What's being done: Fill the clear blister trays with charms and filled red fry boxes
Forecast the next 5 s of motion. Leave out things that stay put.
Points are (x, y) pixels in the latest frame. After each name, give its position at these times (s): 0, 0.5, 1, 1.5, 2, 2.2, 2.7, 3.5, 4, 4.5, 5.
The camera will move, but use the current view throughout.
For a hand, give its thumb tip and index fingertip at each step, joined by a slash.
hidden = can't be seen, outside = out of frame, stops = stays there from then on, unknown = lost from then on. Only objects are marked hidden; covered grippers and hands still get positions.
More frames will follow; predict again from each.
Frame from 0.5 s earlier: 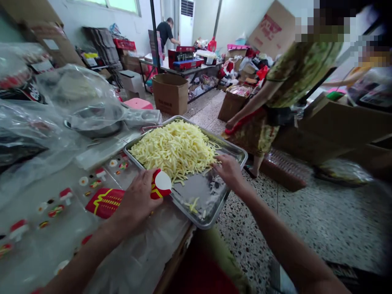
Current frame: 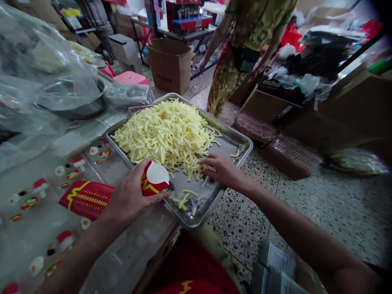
red fry box: (155, 179) (158, 178) (140, 178) (167, 184) (177, 174) (178, 166) (145, 168) (138, 187) (158, 185) (193, 145) (185, 151)
left hand: (168, 191)/(153, 159) (171, 189)/(156, 155) (156, 189)/(141, 157) (178, 199)/(165, 164) (177, 182)/(179, 161) (183, 175)/(180, 152) (155, 182)/(140, 151) (149, 203)/(134, 168) (160, 198)/(155, 170) (195, 154)/(188, 138) (193, 161)/(182, 141)
right hand: (204, 168)/(200, 164) (197, 172)/(194, 170) (209, 157)/(208, 155) (199, 173)/(197, 176) (182, 174)/(181, 176) (175, 168)/(169, 172) (196, 189)/(193, 190) (184, 193)/(171, 191) (181, 180)/(179, 180) (195, 148)/(196, 156) (205, 162)/(201, 158)

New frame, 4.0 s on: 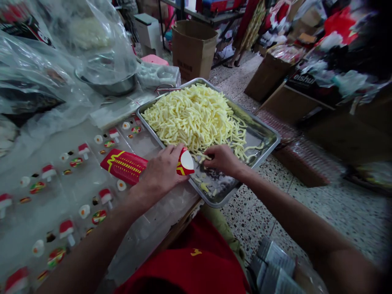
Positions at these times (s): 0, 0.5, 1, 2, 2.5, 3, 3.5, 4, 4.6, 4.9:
stack of red fry boxes: (126, 167) (126, 167) (126, 167) (126, 167) (126, 167) (126, 167) (126, 167) (114, 164) (125, 159) (125, 159)
red fry box: (184, 163) (223, 129) (212, 134) (208, 152) (163, 157) (146, 143) (145, 144) (145, 141) stops
red fry box: hidden hidden hidden hidden hidden hidden hidden (136, 171) (201, 163) (221, 160)
left hand: (188, 173)/(186, 147) (226, 136)/(222, 120) (221, 145)/(213, 123) (213, 162)/(208, 143) (167, 166)/(154, 140) (134, 149)/(131, 128) (135, 144)/(132, 132) (142, 179)/(156, 160) (202, 170)/(207, 145) (222, 169)/(224, 144)
right hand: (205, 161)/(203, 161) (229, 130)/(228, 138) (234, 146)/(230, 142) (216, 148)/(216, 148) (165, 167)/(158, 164) (143, 137)/(142, 140) unknown

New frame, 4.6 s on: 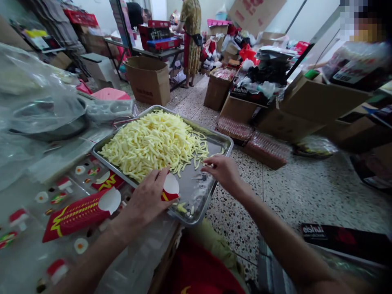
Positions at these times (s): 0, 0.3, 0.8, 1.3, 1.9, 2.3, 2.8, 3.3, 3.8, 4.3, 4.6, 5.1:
red fry box: (170, 188) (189, 178) (188, 178) (186, 178) (185, 177) (194, 177) (175, 185) (166, 178) (170, 185) (180, 186) (170, 190) (99, 213)
left hand: (173, 194)/(171, 169) (192, 187)/(188, 162) (187, 189)/(186, 170) (195, 189)/(194, 167) (192, 190)/(189, 162) (194, 187)/(192, 168) (181, 189)/(184, 176) (177, 187)/(169, 163) (175, 192)/(169, 170) (184, 195)/(176, 170) (175, 192)/(168, 169) (132, 207)/(97, 188)
right hand: (197, 170)/(197, 166) (206, 162)/(206, 162) (198, 175)/(195, 175) (192, 170)/(189, 169) (204, 154)/(204, 154) (202, 175)/(198, 176) (178, 188)/(174, 189) (202, 164)/(201, 166) (191, 174)/(189, 174) (185, 180)/(182, 181) (167, 188)/(165, 186) (112, 213)/(107, 212)

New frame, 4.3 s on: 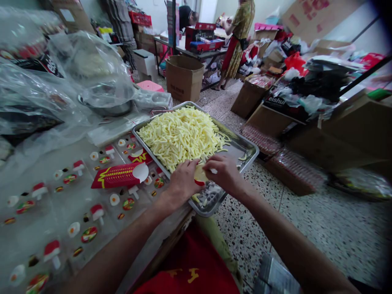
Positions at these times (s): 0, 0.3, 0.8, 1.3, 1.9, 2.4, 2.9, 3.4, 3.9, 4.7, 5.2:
stack of red fry boxes: (120, 176) (120, 176) (120, 176) (127, 177) (35, 154) (97, 154) (128, 158) (129, 162) stops
red fry box: (200, 176) (191, 176) (140, 175) (99, 146) (108, 173) (106, 179) (114, 179) stops
red fry box: hidden hidden hidden hidden hidden hidden (139, 156) (171, 162) (178, 153) (184, 161) (176, 159)
left hand: (200, 185)/(198, 161) (194, 180)/(193, 158) (159, 180)/(139, 156) (123, 189)/(108, 153) (47, 169)/(16, 134) (101, 167)/(91, 140) (137, 166)/(140, 143) (172, 170)/(174, 148) (183, 163)/(180, 139) (189, 171)/(186, 146) (185, 170)/(178, 145)
right hand: (205, 171)/(203, 172) (190, 173)/(189, 171) (148, 177)/(143, 176) (103, 144)/(112, 146) (111, 168)/(113, 171) (118, 173)/(116, 175) (142, 158)/(141, 162) (186, 162)/(182, 162) (211, 162)/(206, 159) (215, 168)/(213, 170) (218, 170)/(216, 171)

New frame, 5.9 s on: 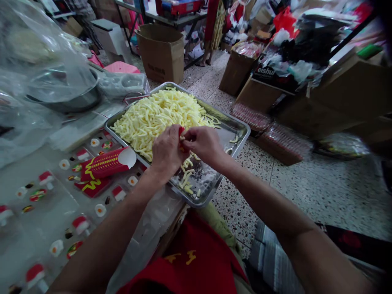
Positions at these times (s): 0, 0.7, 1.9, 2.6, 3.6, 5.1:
stack of red fry boxes: (109, 164) (109, 164) (109, 164) (109, 164) (109, 164) (95, 165)
red fry box: (182, 138) (161, 143) (169, 139) (151, 154) (113, 185) (55, 213)
left hand: (186, 148)/(182, 132) (169, 150)/(153, 129) (179, 149)/(169, 125) (162, 165)/(148, 139) (123, 195)/(93, 170) (121, 172)/(118, 148)
right hand: (186, 142)/(187, 145) (180, 156)/(186, 152) (179, 143)/(176, 137) (194, 173)/(186, 172) (111, 199)/(107, 197) (114, 162)/(120, 165)

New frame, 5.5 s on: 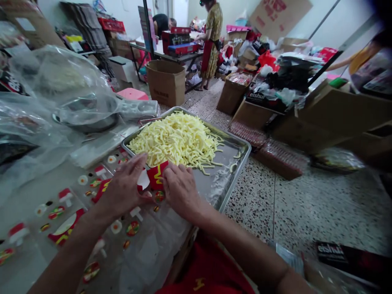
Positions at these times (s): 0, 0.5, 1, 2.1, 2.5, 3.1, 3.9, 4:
red fry box: (157, 176) (179, 181) (181, 176) (184, 182) (204, 182) (208, 180) (195, 174) (191, 174)
left hand: (155, 191)/(154, 161) (180, 188)/(177, 160) (182, 185)/(179, 156) (186, 190)/(184, 162) (200, 193)/(200, 176) (205, 188)/(206, 173) (197, 183)/(192, 164) (196, 183)/(190, 165)
right hand: (161, 180)/(163, 182) (208, 172)/(210, 166) (208, 164)/(209, 166) (208, 178)/(206, 179) (211, 181)/(209, 178) unknown

